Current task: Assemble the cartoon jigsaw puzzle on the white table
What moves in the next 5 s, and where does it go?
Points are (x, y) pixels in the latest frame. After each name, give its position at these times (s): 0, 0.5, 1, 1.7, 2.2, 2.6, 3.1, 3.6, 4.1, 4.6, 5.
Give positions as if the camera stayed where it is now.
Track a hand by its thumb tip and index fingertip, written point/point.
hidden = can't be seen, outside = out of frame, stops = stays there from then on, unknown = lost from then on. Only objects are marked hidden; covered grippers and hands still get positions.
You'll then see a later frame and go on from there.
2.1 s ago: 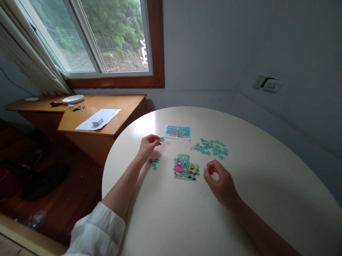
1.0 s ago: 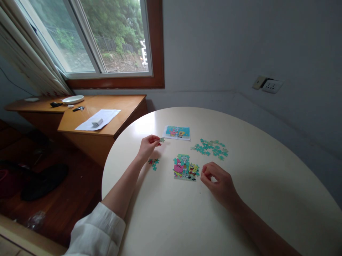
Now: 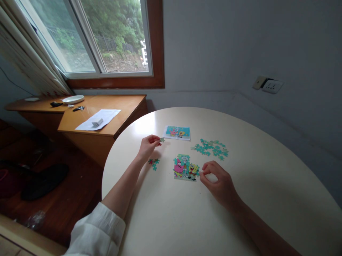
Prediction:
right hand: (202, 171)/(207, 178) (198, 171)/(205, 178) (198, 172)/(207, 178) (196, 173)/(213, 181) (194, 176)/(211, 182) (195, 175)/(212, 182) (194, 176)/(210, 182) (195, 174)/(212, 183) stops

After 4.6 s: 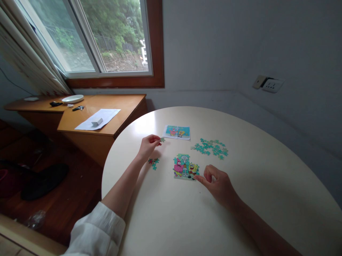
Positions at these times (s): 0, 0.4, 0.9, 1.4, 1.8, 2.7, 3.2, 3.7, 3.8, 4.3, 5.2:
right hand: (196, 173)/(212, 182) (196, 174)/(212, 183) (195, 176)/(214, 183) (196, 173)/(202, 177) (200, 170)/(203, 176) (203, 169)/(206, 173) (205, 168)/(206, 173) (205, 168)/(206, 172) (205, 168)/(206, 172) (206, 169)/(206, 174) (209, 175)/(210, 178)

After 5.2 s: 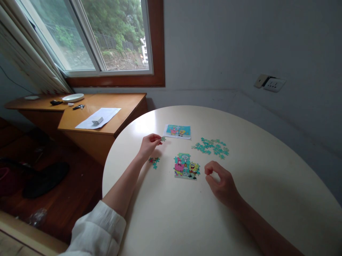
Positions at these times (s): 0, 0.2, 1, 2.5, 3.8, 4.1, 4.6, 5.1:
small green jigsaw piece: (164, 139) (163, 138) (164, 138) (164, 138) (179, 148) (192, 160) (197, 165) (203, 160)
left hand: (162, 139)/(162, 139) (162, 139)/(162, 139) (163, 140)/(161, 139) (163, 140)/(161, 139) (178, 150)/(176, 148) (192, 164)/(189, 162) (196, 166)/(192, 164) (188, 157)/(187, 156)
right hand: (210, 174)/(210, 178) (212, 175)/(212, 179) (211, 174)/(213, 178) (207, 172)/(209, 174) (203, 167)/(201, 160) (199, 169)/(197, 159) (200, 169)/(195, 158) (206, 164)/(202, 157)

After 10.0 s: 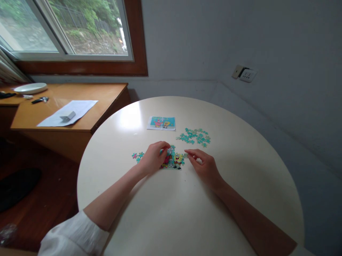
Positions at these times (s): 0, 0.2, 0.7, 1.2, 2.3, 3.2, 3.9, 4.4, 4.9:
small green jigsaw piece: (186, 155) (185, 155) (186, 155) (181, 158) (179, 160) (183, 156) (186, 156) (187, 158) (185, 157)
right hand: (189, 155)/(184, 152) (189, 155)/(183, 153) (190, 154)/(184, 153) (185, 160)/(180, 161) (183, 162)/(179, 161) (186, 157)/(183, 156) (190, 155)/(183, 155) (191, 156)/(186, 157) (188, 156)/(183, 156)

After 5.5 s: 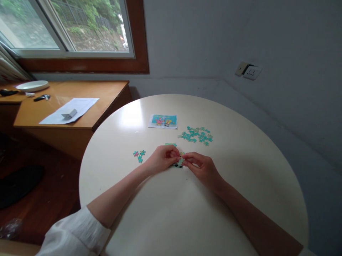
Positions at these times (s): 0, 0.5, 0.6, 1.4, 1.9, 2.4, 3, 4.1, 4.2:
right hand: (183, 163)/(182, 158) (185, 159)/(186, 148) (185, 159)/(187, 146) (186, 158)/(188, 145) (187, 157)/(186, 153) (186, 159)/(185, 160) stops

